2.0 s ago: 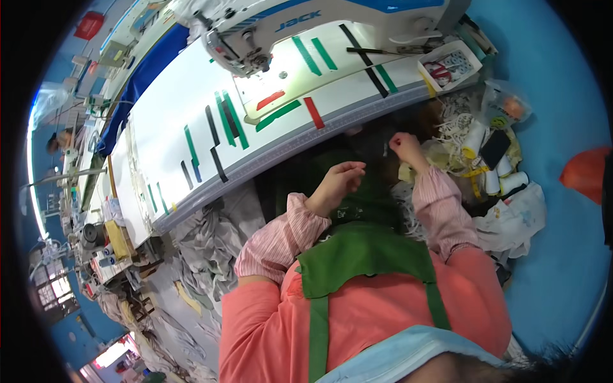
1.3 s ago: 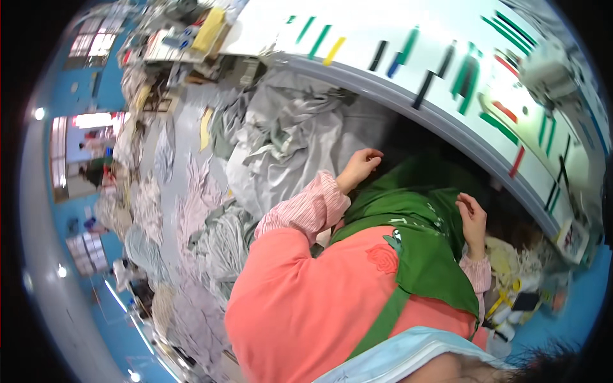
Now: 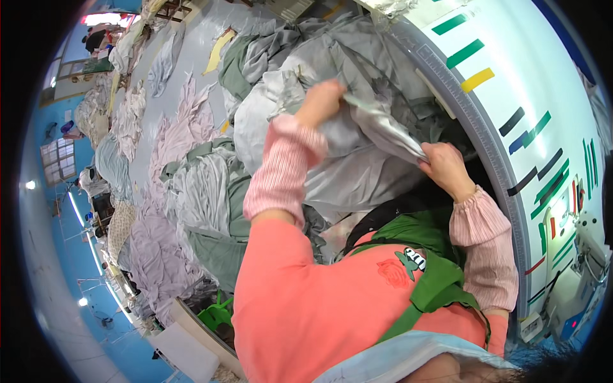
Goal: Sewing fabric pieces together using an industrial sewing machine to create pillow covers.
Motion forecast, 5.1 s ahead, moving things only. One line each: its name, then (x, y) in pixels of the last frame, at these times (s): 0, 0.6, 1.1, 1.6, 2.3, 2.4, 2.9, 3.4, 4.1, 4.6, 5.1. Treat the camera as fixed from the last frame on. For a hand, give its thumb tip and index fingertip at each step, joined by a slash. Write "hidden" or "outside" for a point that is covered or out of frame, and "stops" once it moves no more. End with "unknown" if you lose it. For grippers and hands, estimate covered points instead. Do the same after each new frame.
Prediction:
green and light gray fabric cover: (369, 124) (370, 106) (352, 191) (355, 251) (351, 114) (353, 107) (373, 122) (394, 178) (404, 186) (406, 189) (432, 197)
left hand: (341, 102)/(346, 97) (349, 89)/(357, 78) (295, 227)/(299, 209) unknown
right hand: (426, 164)/(429, 158) (433, 170)/(436, 152) (411, 221)/(406, 206) (466, 326)/(468, 315) (486, 213)/(492, 208) (460, 222)/(472, 214) (410, 210)/(435, 189) (441, 263)/(447, 255) (451, 285)/(457, 279) (470, 271)/(472, 266) (473, 262)/(487, 254)

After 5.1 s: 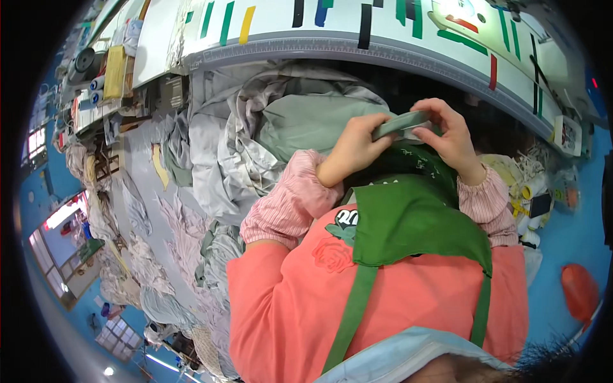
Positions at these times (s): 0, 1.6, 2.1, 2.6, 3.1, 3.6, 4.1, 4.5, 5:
green and light gray fabric cover: (321, 124) (301, 122) (298, 122) (290, 124) (286, 128) (308, 137) (281, 124) (288, 118) (307, 134)
left hand: (394, 141)/(395, 124) (369, 120)/(377, 107) (375, 118)/(384, 114) (369, 104)/(372, 106) (380, 118)/(381, 107) (233, 99)/(234, 103) (306, 147)/(306, 147) (339, 131)/(337, 110) (315, 141)/(307, 103)
right hand: (417, 132)/(417, 113) (388, 115)/(383, 99) (391, 118)/(390, 111) (393, 119)/(391, 110) (394, 110)/(385, 101) (401, 133)/(401, 127) (371, 134)/(361, 131) (355, 138)/(350, 134) (360, 86)/(354, 80)

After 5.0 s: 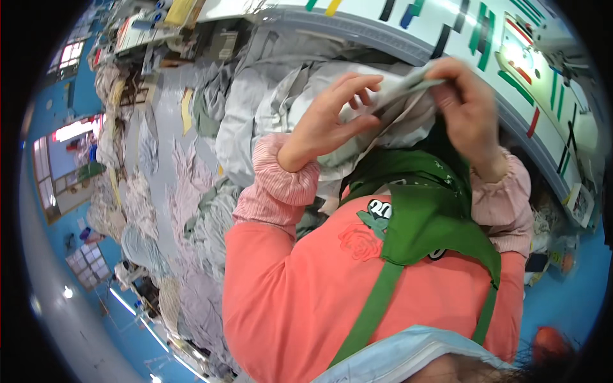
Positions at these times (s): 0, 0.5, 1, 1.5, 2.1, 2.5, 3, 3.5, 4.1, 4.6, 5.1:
green and light gray fabric cover: (374, 110) (387, 122) (395, 130) (386, 135) (386, 132) (391, 128) (396, 126) (372, 122) (376, 134) (368, 132) (366, 132)
left hand: (372, 122)/(380, 85) (290, 148)/(286, 141) (284, 109)/(273, 90) (258, 114)/(259, 102) (281, 85)/(277, 73) (310, 106)/(319, 95) (305, 101)/(296, 100) (236, 121)/(239, 115) (276, 136)/(274, 130) (260, 122)/(261, 119) (268, 129)/(265, 124)

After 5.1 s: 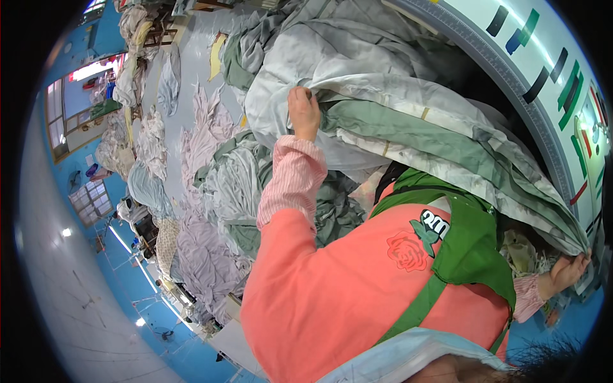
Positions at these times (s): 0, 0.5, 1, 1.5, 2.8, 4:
green and light gray fabric cover: (426, 134) (427, 134) (427, 135) (428, 135) (439, 133) (493, 175)
left hand: (313, 97)/(311, 90) (309, 92)/(309, 88) (306, 97)/(306, 96) (316, 111)/(315, 107) (273, 68)/(271, 68) outside

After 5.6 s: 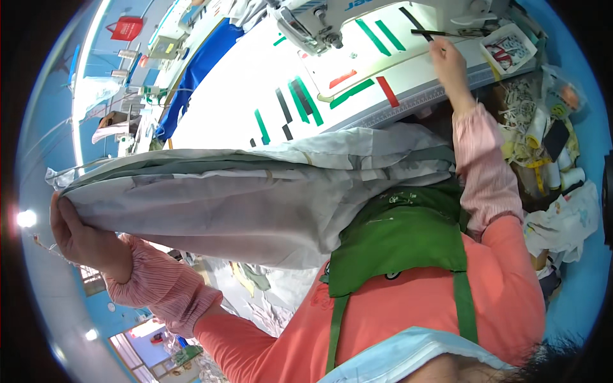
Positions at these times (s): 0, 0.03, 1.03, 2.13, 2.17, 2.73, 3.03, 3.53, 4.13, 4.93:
green and light gray fabric cover: (268, 191) (269, 187) (243, 174) (259, 165) (261, 166) (278, 163) (279, 162) (277, 161) (289, 161) (281, 165)
thin dark pen: (431, 33) (436, 33) (399, 103) hidden hidden hidden hidden hidden (442, 150) hidden
left hand: (61, 202)/(59, 191) (61, 195)/(60, 184) (61, 162)/(49, 150) (70, 167)/(69, 159) (69, 169)/(68, 161) (50, 186)/(52, 182) (47, 191)/(48, 187) (49, 195)/(49, 189) (58, 190)/(57, 185) (43, 224)/(43, 211)
right hand: (421, 56)/(423, 48) (431, 45)/(434, 39) (395, 120)/(392, 102) (384, 133)/(382, 125) (387, 136)/(385, 129) (394, 147)/(390, 140) (393, 146)/(387, 138) (394, 138)/(390, 130) (419, 166)/(427, 163) (398, 140)/(393, 133)

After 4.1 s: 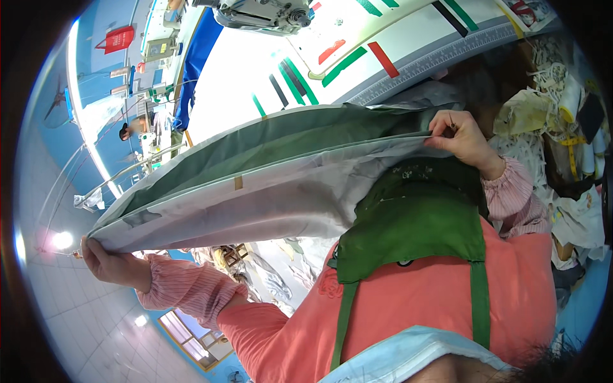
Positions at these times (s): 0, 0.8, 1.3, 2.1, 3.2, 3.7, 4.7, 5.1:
green and light gray fabric cover: (268, 174) (262, 178) (258, 186) (265, 189) (304, 189) (334, 184) (334, 170) (333, 167)
thin dark pen: (450, 130) hidden hidden hidden (471, 96) (468, 94) (470, 77) (450, 77)
left hand: (89, 236)/(87, 232) (85, 266)/(82, 257) (91, 262)/(90, 257) (90, 276)/(90, 269) (172, 250)/(170, 247) (269, 194)/(266, 192) (266, 176)/(264, 178) (263, 183)/(261, 183)
right hand: (429, 143)/(438, 140) (403, 115)/(396, 109) (407, 116)/(407, 111) (415, 122)/(407, 116) (454, 109)/(459, 105) (460, 99)/(461, 97) (461, 77)/(461, 75) (437, 85)/(439, 82)

